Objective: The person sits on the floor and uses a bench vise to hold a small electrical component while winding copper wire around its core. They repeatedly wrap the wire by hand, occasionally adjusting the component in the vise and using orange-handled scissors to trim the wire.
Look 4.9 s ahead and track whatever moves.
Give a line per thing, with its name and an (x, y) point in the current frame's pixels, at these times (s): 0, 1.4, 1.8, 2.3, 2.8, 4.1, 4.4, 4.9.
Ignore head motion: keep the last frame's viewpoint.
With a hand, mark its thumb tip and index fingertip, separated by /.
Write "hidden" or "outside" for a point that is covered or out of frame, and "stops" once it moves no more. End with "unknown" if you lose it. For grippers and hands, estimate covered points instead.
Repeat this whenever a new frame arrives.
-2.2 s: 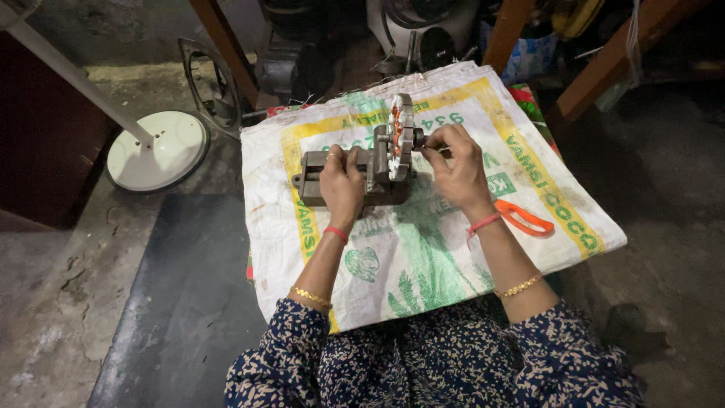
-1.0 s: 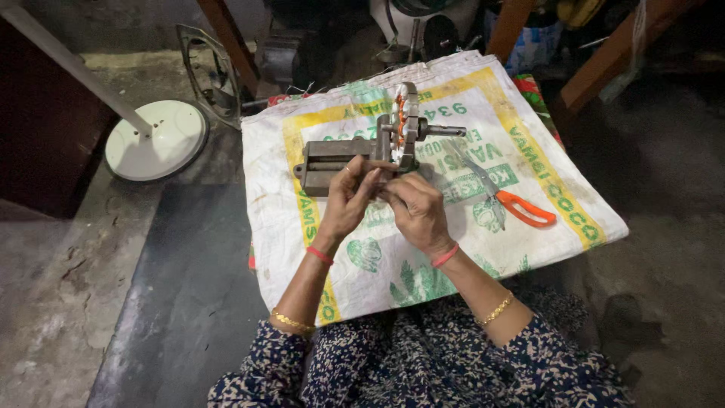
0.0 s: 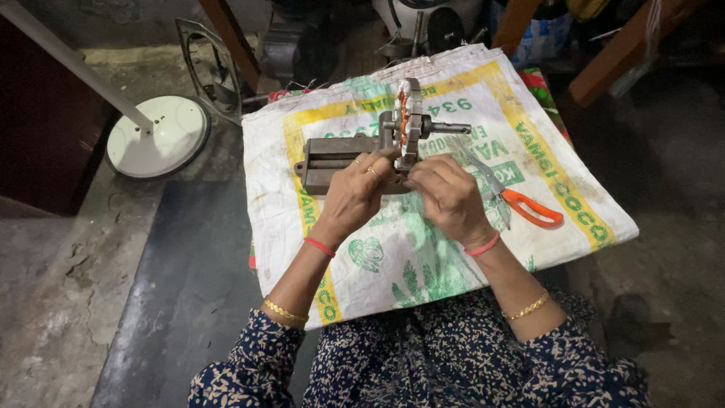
thin copper wire strand: (402, 171) (388, 135) (375, 150) (377, 187) (394, 177) (409, 145) (408, 138) (391, 136)
left hand: (386, 176)/(389, 170) (375, 132)/(366, 148) (361, 152)/(351, 167) (365, 195)/(365, 206) (385, 187)/(398, 170) (390, 147)/(382, 157) (388, 135)/(383, 151) (375, 138)/(372, 149)
right hand: (412, 181)/(413, 176) (426, 141)/(430, 136) (431, 151)/(435, 147) (389, 189)/(382, 180) (393, 193)/(388, 187) (429, 146)/(434, 145) (432, 141)/(434, 139) (431, 139)/(433, 134)

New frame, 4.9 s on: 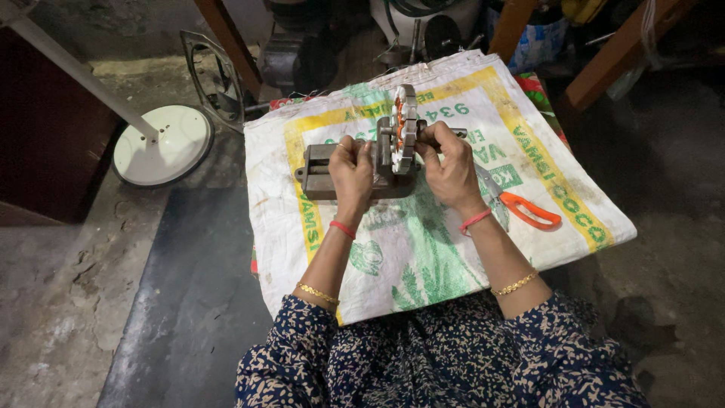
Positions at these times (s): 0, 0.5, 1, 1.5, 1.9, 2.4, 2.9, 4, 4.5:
thin copper wire strand: (382, 142) (373, 164) (379, 173) (381, 173) (380, 174) (381, 175) (381, 177) (382, 179) (379, 198)
left hand: (367, 144)/(364, 155) (361, 168)/(359, 183) (371, 184)/(366, 198) (373, 184)/(369, 197) (373, 183)/(370, 194) (375, 185)/(368, 198) (375, 186)/(372, 197) (377, 187)/(373, 196) (378, 207)/(373, 221)
right hand: (420, 143)/(422, 138) (412, 196)/(414, 185) (413, 190)/(418, 179) (413, 189)/(418, 181) (413, 190)/(417, 182) (412, 192)/(417, 184) (412, 193)/(418, 186) (414, 194)/(418, 188) (394, 201)/(383, 175)

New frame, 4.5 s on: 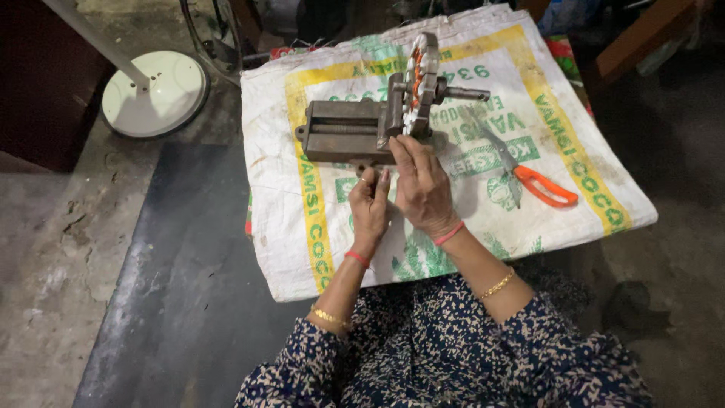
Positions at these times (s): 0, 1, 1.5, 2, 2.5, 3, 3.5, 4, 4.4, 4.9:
thin copper wire strand: (389, 163) (386, 163) (399, 148) (408, 136) (423, 141) (425, 139) (428, 128) stops
left hand: (387, 174)/(379, 189) (383, 176)/(367, 187) (395, 145)/(397, 141) (394, 139)/(393, 137) (394, 152)/(403, 141) stops
right hand: (406, 168)/(397, 136) (393, 160)/(391, 149) (395, 166)/(395, 159) (431, 145)/(428, 146) (457, 143)/(455, 145) (447, 151)/(448, 149) (450, 130)/(453, 128) (452, 138)/(456, 134) stops

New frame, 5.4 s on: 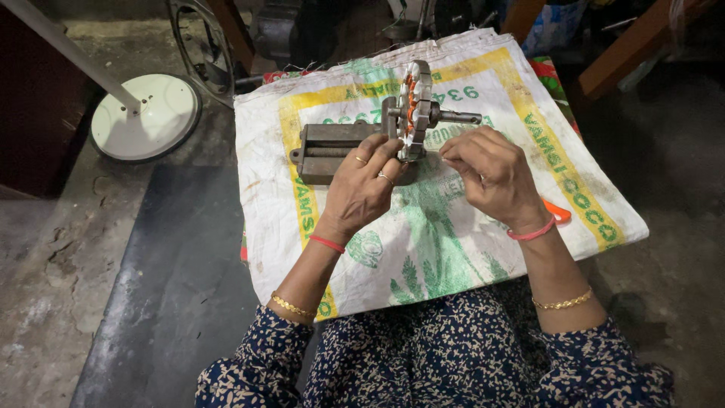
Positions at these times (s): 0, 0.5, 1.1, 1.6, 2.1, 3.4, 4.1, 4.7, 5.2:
thin copper wire strand: (426, 153) (427, 136) (418, 135) (392, 135) (378, 135) (390, 127) (392, 128) (388, 127) (385, 126)
left hand: (396, 172)/(398, 163) (395, 141)/(380, 152) (373, 125)/(373, 144) (347, 107)/(353, 125) (330, 111)/(329, 128) (366, 125)/(365, 137) stops
right hand: (454, 160)/(453, 158) (450, 139)/(455, 138) (436, 135)/(448, 132) (437, 141)/(444, 133) (435, 138)/(440, 131) (438, 133)/(444, 124) (442, 133)/(446, 126) (425, 143)/(439, 118) (405, 138)/(404, 127)

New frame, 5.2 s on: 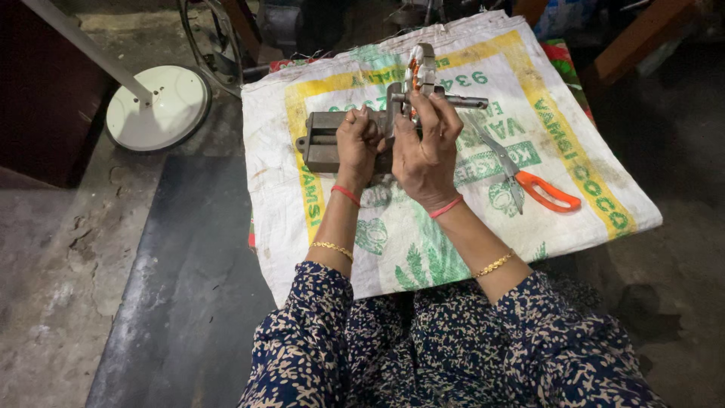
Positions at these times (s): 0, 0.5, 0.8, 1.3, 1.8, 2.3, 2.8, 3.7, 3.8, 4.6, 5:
thin copper wire strand: (385, 113) (374, 115) (388, 140) (379, 156) (380, 154) (389, 151) (403, 123) (419, 110) (419, 110) (416, 110) (400, 95)
left hand: (364, 112)/(365, 120) (342, 114)/(332, 127) (369, 144)/(366, 155) (368, 166)/(367, 178) (372, 162)/(368, 164) (380, 149)/(377, 153) (400, 123)/(398, 128) (406, 116)/(404, 115) (406, 115)/(404, 117) (404, 111)/(401, 125) (394, 103)/(392, 92)
right hand: (402, 124)/(400, 113) (401, 128)/(408, 101) (401, 163)/(413, 139) (391, 179)/(385, 144) (390, 168)/(384, 155) (387, 171)/(382, 163) (388, 190)/(380, 179) (428, 118)/(431, 113) (427, 117)/(431, 114) (428, 113)/(428, 116) (473, 128)/(483, 122)

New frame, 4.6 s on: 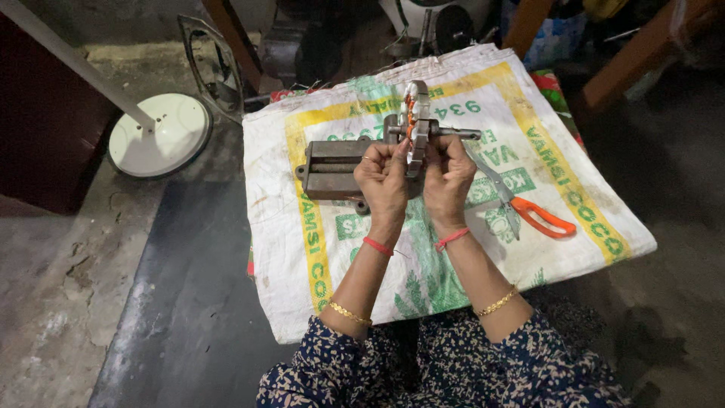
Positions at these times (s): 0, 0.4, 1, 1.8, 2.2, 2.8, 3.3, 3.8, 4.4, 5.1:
thin copper wire strand: (416, 142) (400, 129) hidden hidden hidden (400, 163) (401, 173) (391, 185) (385, 206) (405, 184)
orange-handled scissors: (518, 204) (518, 204) (535, 211) (537, 210) (533, 209) (526, 210) (524, 210) (509, 212) stops
left hand: (404, 143)/(401, 156) (394, 136)/(393, 125) (436, 137)/(414, 126) (446, 139)/(421, 136) (457, 150)/(419, 129) (393, 176)/(394, 164) (392, 192)/(397, 177) (379, 206)/(384, 193) (378, 216)/(373, 222) (390, 195)/(393, 185)
right hand: (427, 144)/(427, 147) (471, 157)/(480, 152) (478, 194)/(489, 176) (489, 193)/(496, 171) (479, 193)/(490, 172) (473, 196)/(484, 175) (470, 196)/(481, 176) (446, 202)/(453, 182) (388, 205)/(391, 183) (415, 197)/(414, 189)

